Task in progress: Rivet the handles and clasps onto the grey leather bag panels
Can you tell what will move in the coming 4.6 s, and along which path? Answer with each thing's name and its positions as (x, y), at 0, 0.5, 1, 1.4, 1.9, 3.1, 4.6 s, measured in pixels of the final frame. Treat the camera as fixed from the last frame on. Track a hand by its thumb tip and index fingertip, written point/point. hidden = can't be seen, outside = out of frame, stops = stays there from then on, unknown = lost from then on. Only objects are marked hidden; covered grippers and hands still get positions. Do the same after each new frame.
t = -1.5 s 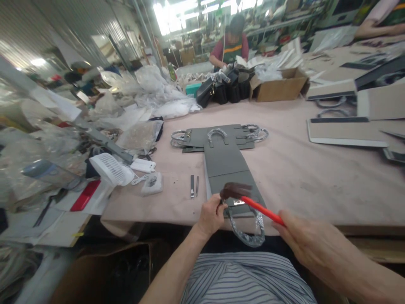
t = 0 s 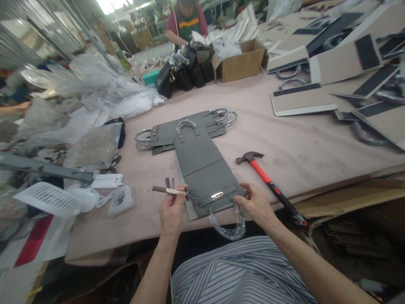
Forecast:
red and black claw hammer: (271, 184) (271, 184) (271, 184) (271, 184) (271, 184) (271, 184) (297, 212)
two-pronged metal punch: (170, 191) (207, 177) (207, 177) (206, 176) (213, 177) (226, 184) (234, 192)
left hand: (183, 191)/(184, 188) (219, 179)/(218, 177) (220, 179)/(220, 179) (218, 180)/(219, 179) (223, 183)/(224, 180) (231, 189)/(233, 187) (236, 192)/(238, 193)
right hand: (235, 197)/(237, 187) (235, 194)/(232, 190) (231, 191)/(228, 190) (231, 191)/(229, 191) (235, 199)/(228, 193) (245, 202)/(250, 210) (312, 214)/(322, 223)

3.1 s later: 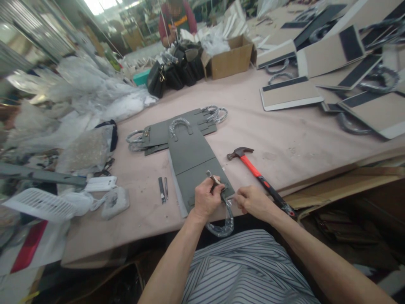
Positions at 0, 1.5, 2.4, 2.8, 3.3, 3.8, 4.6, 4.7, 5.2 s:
red and black claw hammer: (261, 179) (276, 200) (260, 174) stops
two-pronged metal punch: (215, 180) (222, 186) (207, 171) (137, 186) (138, 195) stops
left hand: (221, 184)/(222, 182) (225, 186)/(227, 187) (213, 172)/(216, 174) (144, 188)/(145, 198) (202, 200)/(199, 200) (192, 206)/(199, 208) (160, 193)/(161, 191) (159, 189)/(159, 191) (162, 193)/(160, 193)
right hand: (235, 196)/(239, 204) (290, 202)/(300, 210) (228, 189)/(225, 183) (228, 190)/(229, 185) (218, 189)/(216, 190) (223, 192)/(223, 199) (216, 188)/(212, 188) stops

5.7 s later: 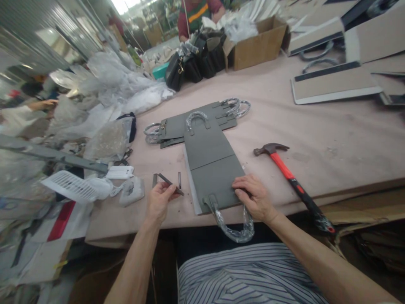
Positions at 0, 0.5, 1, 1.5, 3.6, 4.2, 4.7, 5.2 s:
red and black claw hammer: (292, 179) (292, 179) (292, 179) (292, 179) (270, 208) (278, 183) stops
flat dark metal chisel: (170, 183) (208, 189) (212, 193) (212, 192) (219, 195) (220, 193) (210, 186) (208, 186)
left hand: (179, 184)/(172, 186) (214, 191)/(211, 188) (216, 194)/(216, 191) (216, 194)/(217, 192) (221, 195)/(224, 192) (222, 196)/(224, 192) (216, 187)/(214, 185) (214, 186)/(212, 185)
right hand: (238, 189)/(233, 189) (238, 189)/(233, 188) (239, 188)/(233, 187) (242, 187)/(237, 185) (275, 210)/(296, 223) (270, 180)/(269, 175) (244, 192)/(248, 182) (239, 191)/(234, 185)

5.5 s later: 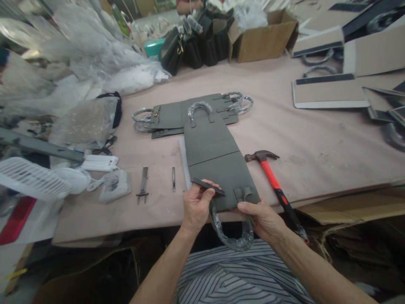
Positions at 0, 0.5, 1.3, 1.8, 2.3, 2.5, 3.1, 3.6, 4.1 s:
grey leather bag panel with handles: (214, 155) (211, 153) (210, 152) (210, 154) (208, 155) (207, 155) (207, 158) stops
flat dark metal chisel: (208, 186) (203, 182) (205, 182) (207, 183) (204, 183) (203, 184) (204, 182) (202, 182) (201, 180)
left hand: (214, 186)/(212, 184) (208, 182)/(208, 182) (210, 182)/(209, 182) (213, 181)/(208, 181) (211, 182)/(206, 182) (210, 183)/(205, 182) (211, 179)/(206, 181) (210, 178)/(204, 180) (208, 176)/(203, 179)
right hand: (240, 203)/(235, 194) (243, 212)/(242, 211) (229, 193)/(232, 178) (232, 195)/(229, 182) (231, 197)/(229, 181) (231, 196)/(229, 180) (229, 196)/(227, 179) (226, 196)/(227, 177) (224, 201)/(225, 179)

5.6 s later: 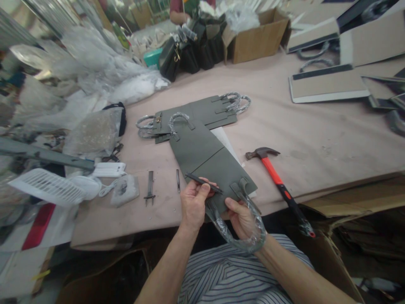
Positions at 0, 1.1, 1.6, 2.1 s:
flat dark metal chisel: (204, 183) (208, 186) (216, 192) (216, 195)
left hand: (210, 182)/(207, 182) (213, 190)/(214, 187) (218, 196)/(220, 194) (219, 198)/(220, 196)

